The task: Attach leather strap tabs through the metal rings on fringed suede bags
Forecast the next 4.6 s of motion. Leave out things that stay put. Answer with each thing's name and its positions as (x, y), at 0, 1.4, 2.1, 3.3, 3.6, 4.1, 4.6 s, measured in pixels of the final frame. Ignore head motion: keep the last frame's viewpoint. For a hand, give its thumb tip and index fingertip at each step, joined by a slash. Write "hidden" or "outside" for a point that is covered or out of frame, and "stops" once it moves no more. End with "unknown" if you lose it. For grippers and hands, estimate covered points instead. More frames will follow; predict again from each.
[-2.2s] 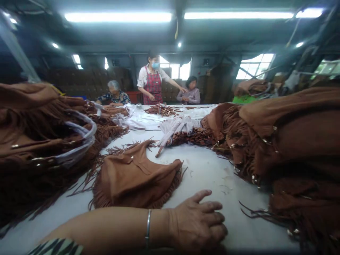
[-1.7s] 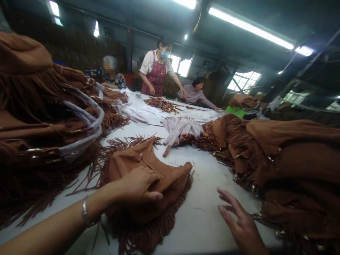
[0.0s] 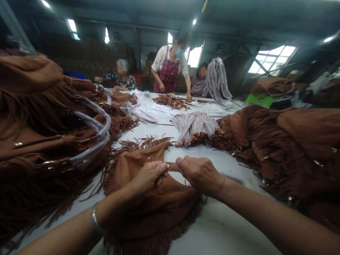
brown fringed suede bag: (146, 202) (152, 187) (154, 187) (153, 191) (154, 191) (153, 194) (151, 198)
plastic-wrapped leather strap: (212, 175) (191, 154) (206, 175) (214, 173) (214, 172) (213, 173) (218, 173)
left hand: (172, 163)/(167, 175) (181, 153)/(175, 151) (187, 162)/(179, 161) (185, 162)/(178, 160) (185, 162)/(179, 161) (185, 166)/(181, 164) (184, 172)/(182, 169)
right hand: (180, 167)/(180, 167) (191, 149)/(190, 155) (190, 150)/(189, 156) (190, 160)/(193, 165) (190, 163)/(192, 168) (190, 165)/(191, 171) (186, 164)/(189, 170)

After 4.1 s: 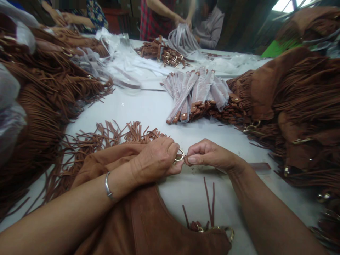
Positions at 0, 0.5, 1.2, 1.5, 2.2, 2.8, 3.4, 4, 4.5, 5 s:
brown fringed suede bag: (126, 212) (125, 214) (127, 207) (127, 206) (125, 205) (124, 206) (125, 205) (115, 165) (115, 156) (124, 193)
plastic-wrapped leather strap: (226, 169) (235, 169) (216, 181) (225, 179) (220, 178) (219, 177) (214, 180) (213, 178) (187, 159) (218, 177)
left hand: (180, 158)/(175, 154) (178, 166)/(176, 161) (177, 153)/(175, 150) (179, 151)/(173, 149) (177, 152)/(175, 149) (177, 152)/(176, 147) (176, 152)/(173, 148) (175, 155)/(173, 152) (174, 154)/(174, 152) (175, 151)/(174, 147)
right hand: (188, 160)/(189, 165) (182, 158)/(187, 163) (181, 144)/(188, 151) (187, 146)/(195, 154) (185, 153)/(189, 159) (182, 152)/(188, 157) (181, 149)/(186, 155) (182, 150)/(187, 156) (182, 150)/(186, 153) (184, 157)/(186, 158)

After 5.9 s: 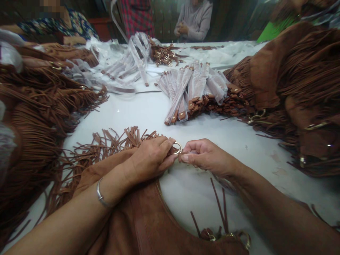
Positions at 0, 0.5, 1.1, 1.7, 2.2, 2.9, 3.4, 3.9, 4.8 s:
brown fringed suede bag: (127, 211) (127, 212) (128, 209) (128, 206) (128, 209) (127, 217) (128, 220) (122, 218) (121, 221)
plastic-wrapped leather strap: (223, 182) (220, 187) (220, 183) (216, 182) (222, 177) (217, 192) (216, 199) (223, 180) (260, 187)
left hand: (175, 155)/(176, 145) (175, 154)/(172, 149) (176, 156)/(176, 146) (175, 156)/(178, 145) (178, 161)/(180, 151) (178, 159)/(172, 157) (179, 156)/(171, 154) (177, 151)/(172, 154) (180, 155)/(171, 156)
right hand: (180, 157)/(186, 159) (178, 156)/(185, 157) (183, 163)/(185, 161) (181, 158)/(183, 157) (185, 155)/(187, 159) (184, 148)/(187, 140) (184, 145)/(185, 139) (185, 149)/(180, 143) (186, 151)/(190, 154)

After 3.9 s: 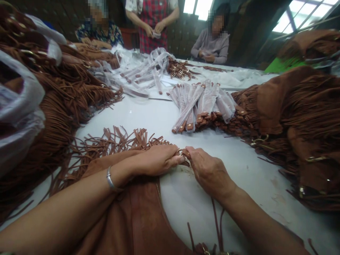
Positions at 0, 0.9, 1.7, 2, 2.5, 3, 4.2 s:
brown fringed suede bag: (127, 212) (126, 216) (125, 230) (125, 226) (126, 233) (125, 223) (134, 172)
plastic-wrapped leather strap: (223, 195) (259, 208) (250, 192) (255, 192) (247, 184) (243, 177) (235, 193)
left hand: (183, 159)/(176, 161) (185, 164)/(175, 164) (187, 168)/(176, 167) (191, 176)/(177, 168) (187, 172)/(178, 170) (194, 183)/(180, 168) (219, 184)/(205, 176)
right hand: (189, 159)/(185, 152) (190, 160)/(193, 164) (188, 166)/(187, 166) (191, 166)/(189, 164) (188, 162)/(191, 169) (187, 163)/(191, 165) (242, 206)/(230, 197)

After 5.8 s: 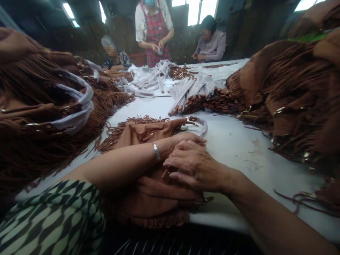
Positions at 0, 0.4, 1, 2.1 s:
brown fringed suede bag: (149, 177) (149, 176) (134, 153) (129, 136)
plastic-wrapped leather strap: (203, 127) (216, 136) (207, 129) (188, 127)
left hand: (205, 139)/(201, 144) (196, 134)/(191, 129) (190, 167)/(186, 162) (183, 152)/(179, 149)
right hand: (171, 176)/(166, 169) (183, 151)/(186, 146) (193, 135)/(195, 143) (184, 133)/(186, 145)

